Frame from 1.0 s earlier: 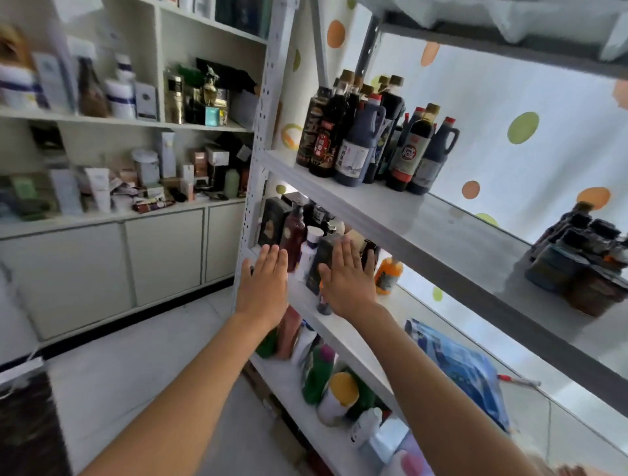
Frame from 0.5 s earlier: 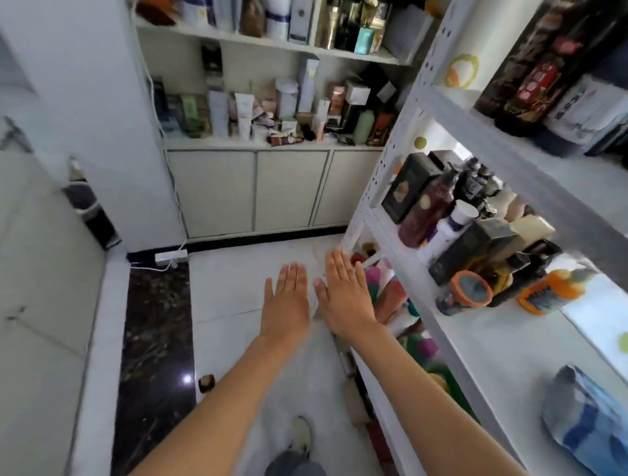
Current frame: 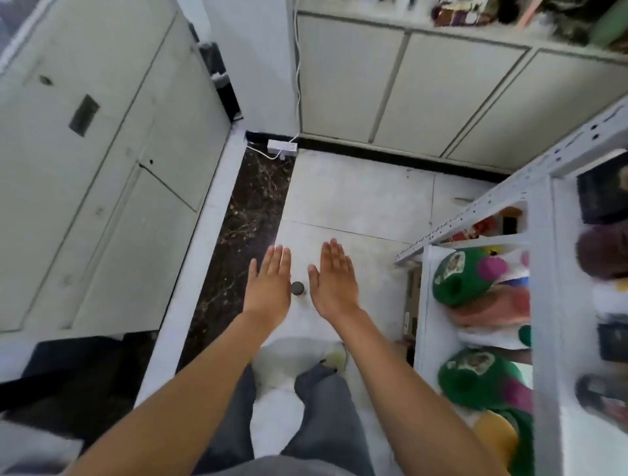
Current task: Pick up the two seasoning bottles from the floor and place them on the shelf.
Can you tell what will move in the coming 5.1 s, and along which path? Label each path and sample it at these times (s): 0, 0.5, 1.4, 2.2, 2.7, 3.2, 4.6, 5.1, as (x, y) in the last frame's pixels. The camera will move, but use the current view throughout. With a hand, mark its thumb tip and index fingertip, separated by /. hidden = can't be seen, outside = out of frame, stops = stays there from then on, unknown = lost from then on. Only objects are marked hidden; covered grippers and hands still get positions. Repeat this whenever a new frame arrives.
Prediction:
dark sauce bottle with gold cap and cream label: (272, 278) (272, 278) (279, 276) (273, 300) (289, 252) (476, 82) hidden hidden
dark seasoning bottle with black cap and dark label: (297, 289) (297, 289) (294, 290) (303, 303) (335, 241) outside hidden hidden
left hand: (284, 276)/(282, 242) (270, 278)/(261, 262) (267, 280)/(272, 273) (263, 298)/(266, 294) (297, 253)/(294, 230) unknown
right hand: (314, 263)/(330, 241) (294, 290)/(307, 278) (296, 292)/(297, 282) (307, 308)/(307, 298) (339, 235)/(356, 221) unknown

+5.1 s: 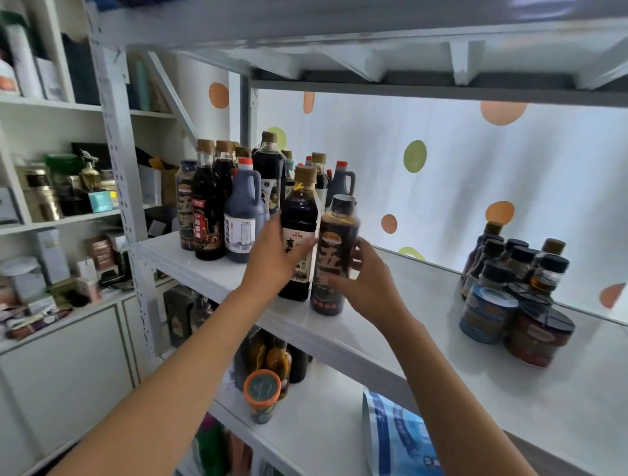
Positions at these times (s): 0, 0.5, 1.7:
dark sauce bottle with gold cap and cream label: (298, 236) (285, 230) (288, 209)
dark seasoning bottle with black cap and dark label: (334, 256) (328, 240) (308, 214)
left hand: (321, 235)/(295, 213) (305, 257)/(275, 218) (293, 236)/(268, 213)
right hand: (327, 277)/(345, 233) (323, 266)/(337, 229) (302, 245)/(311, 234)

